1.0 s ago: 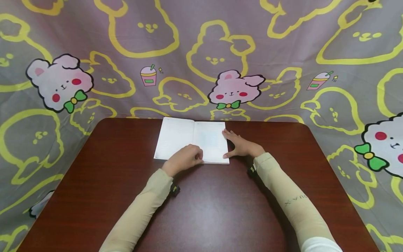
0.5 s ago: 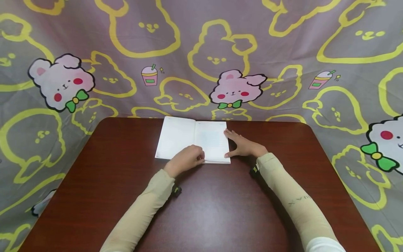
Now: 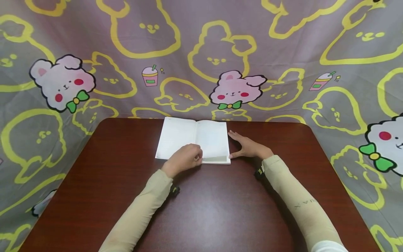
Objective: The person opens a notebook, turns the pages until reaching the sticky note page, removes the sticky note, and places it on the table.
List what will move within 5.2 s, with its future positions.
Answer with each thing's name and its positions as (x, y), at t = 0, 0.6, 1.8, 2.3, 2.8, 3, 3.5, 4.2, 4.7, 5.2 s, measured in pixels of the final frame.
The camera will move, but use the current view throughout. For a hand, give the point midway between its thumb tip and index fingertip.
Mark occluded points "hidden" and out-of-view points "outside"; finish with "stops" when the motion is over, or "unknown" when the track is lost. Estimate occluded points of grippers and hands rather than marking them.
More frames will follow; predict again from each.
white notebook page: (213, 139) (207, 132) (195, 138) (192, 136) (183, 136) (182, 136) (180, 138) (178, 142) stops
left hand: (199, 159) (195, 157) (187, 142) (182, 141) (168, 147) (163, 149) (159, 153) (156, 160) (157, 162) (160, 159)

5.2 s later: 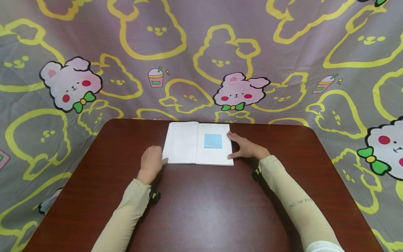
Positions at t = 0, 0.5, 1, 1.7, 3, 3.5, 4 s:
blue sticky note: (213, 141) (213, 141) (213, 141) (213, 141) (212, 136) (238, 120) (242, 134)
left hand: (164, 159) (193, 138) stops
right hand: (227, 146) (227, 146) (227, 146) (215, 143) (213, 136) (240, 119) (245, 136)

